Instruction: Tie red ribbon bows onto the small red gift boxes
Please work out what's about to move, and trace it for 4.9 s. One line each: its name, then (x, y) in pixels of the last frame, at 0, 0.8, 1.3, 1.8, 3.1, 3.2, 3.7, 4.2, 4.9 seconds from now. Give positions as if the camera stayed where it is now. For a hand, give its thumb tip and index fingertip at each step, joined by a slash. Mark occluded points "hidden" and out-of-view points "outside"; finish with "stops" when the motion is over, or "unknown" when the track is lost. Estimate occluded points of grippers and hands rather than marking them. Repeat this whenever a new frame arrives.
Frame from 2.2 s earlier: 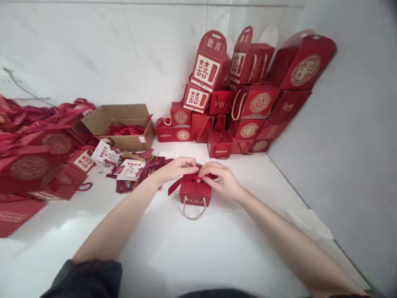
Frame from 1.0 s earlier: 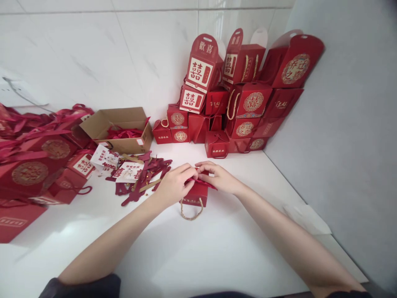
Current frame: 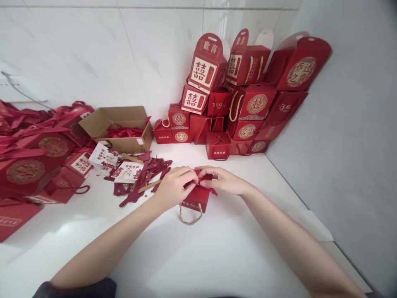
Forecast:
left hand: (195, 181)/(195, 185) (190, 185)/(178, 184) (191, 184)/(187, 186) (182, 182)/(178, 185) (182, 182)/(187, 183) (181, 180)/(187, 182) (180, 180)/(189, 178) (176, 177)/(184, 180) (181, 174)/(189, 172)
right hand: (201, 183)/(199, 182) (200, 179)/(202, 182) (201, 180)/(208, 183) (211, 178)/(216, 183) (204, 176)/(204, 177) (207, 174)/(204, 178) (207, 177)/(201, 176) (215, 170)/(209, 174) (207, 179)/(206, 181)

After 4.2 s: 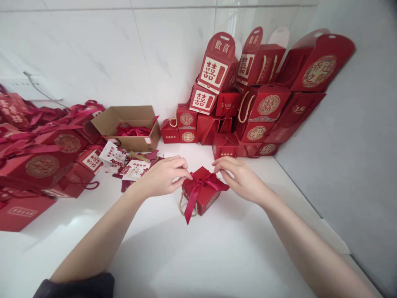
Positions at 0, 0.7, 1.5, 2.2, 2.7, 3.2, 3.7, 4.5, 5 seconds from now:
left hand: (183, 177)/(191, 180) (188, 174)/(196, 173) (198, 178)/(187, 185) (204, 184)/(191, 185) (201, 191)/(189, 186) (201, 193)/(189, 186) (200, 191)/(190, 187) (197, 172)/(183, 179) (202, 182)/(184, 180)
right hand: (224, 172)/(217, 175) (215, 181)/(214, 182) (213, 177)/(215, 185) (214, 181)/(220, 189) (210, 185)/(212, 183) (209, 185)/(212, 184) (215, 178)/(220, 185) (221, 197)/(234, 202) (232, 174)/(226, 173)

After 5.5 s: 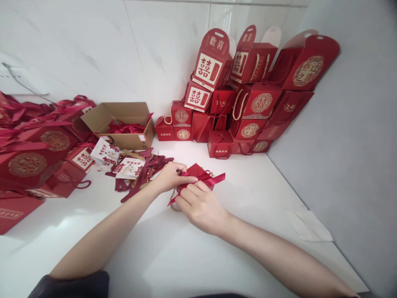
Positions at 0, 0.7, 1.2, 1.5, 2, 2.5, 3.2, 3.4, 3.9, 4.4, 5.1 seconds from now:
small red gift box with rope handle: (198, 180) (198, 189) (198, 188) (199, 187) (198, 187) (198, 187) (196, 192) (198, 189) (197, 188) (196, 190) (196, 183)
left hand: (194, 180)/(178, 178) (192, 194)/(183, 182) (193, 193)/(179, 181) (194, 193)/(179, 182) (192, 192)/(178, 183) (191, 175)/(176, 183) (191, 176)/(178, 183) (191, 173)/(177, 180) (191, 174)/(176, 177) (195, 181)/(177, 180) (196, 181)/(178, 180)
right hand: (181, 200)/(183, 204) (208, 176)/(203, 174) (208, 173)/(201, 175) (208, 174)/(210, 180) (209, 175)/(214, 181) (216, 161)/(219, 171) (209, 175)/(212, 180) (215, 180)/(218, 175) (217, 193)/(222, 186) (221, 178)/(222, 178) (186, 206)/(184, 210)

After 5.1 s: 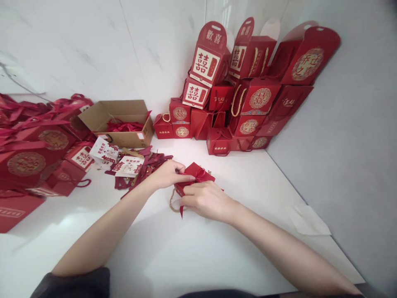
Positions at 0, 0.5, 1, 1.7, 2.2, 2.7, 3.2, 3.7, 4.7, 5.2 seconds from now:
small red gift box with rope handle: (195, 180) (196, 188) (197, 186) (198, 187) (198, 187) (197, 187) (197, 187) (197, 187) (194, 188) (193, 189)
left hand: (194, 178)/(177, 178) (194, 189)/(179, 181) (193, 187)/(175, 180) (198, 175)/(194, 169) (199, 179)/(195, 176) (198, 177)/(194, 176) (190, 177)/(192, 170) (187, 177)/(181, 179) (183, 174)/(175, 181) (185, 177)/(175, 181)
right hand: (185, 202)/(183, 206) (209, 176)/(199, 177) (206, 175)/(209, 178) (207, 171)/(208, 176) (211, 173)/(208, 173) (208, 169)/(201, 167) (207, 170)/(200, 164) (204, 169)/(201, 175) (212, 163)/(208, 168) (214, 181)/(214, 176)

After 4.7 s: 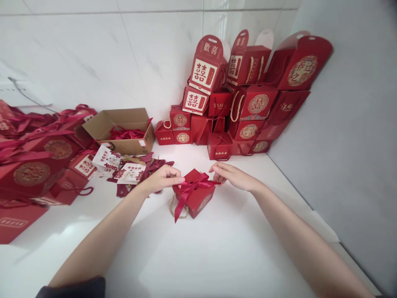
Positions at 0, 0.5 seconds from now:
right hand: (213, 169)/(210, 175) (216, 188)/(216, 182)

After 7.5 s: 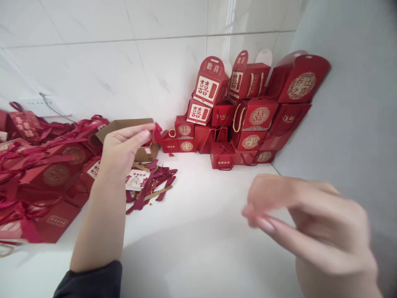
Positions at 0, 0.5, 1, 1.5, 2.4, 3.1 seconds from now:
long red satin ribbon: (158, 135) (206, 188) (221, 195) (206, 207) (243, 238) (336, 207)
left hand: (151, 136)/(152, 128) (193, 186)/(204, 171) (207, 194)/(204, 199) (197, 195)/(188, 198) (204, 186)/(196, 189) (232, 149)/(226, 141)
right hand: (256, 217)/(251, 218) (216, 192)/(205, 167) (211, 187)/(206, 175) (217, 223)/(198, 190) outside (394, 132)/(371, 141)

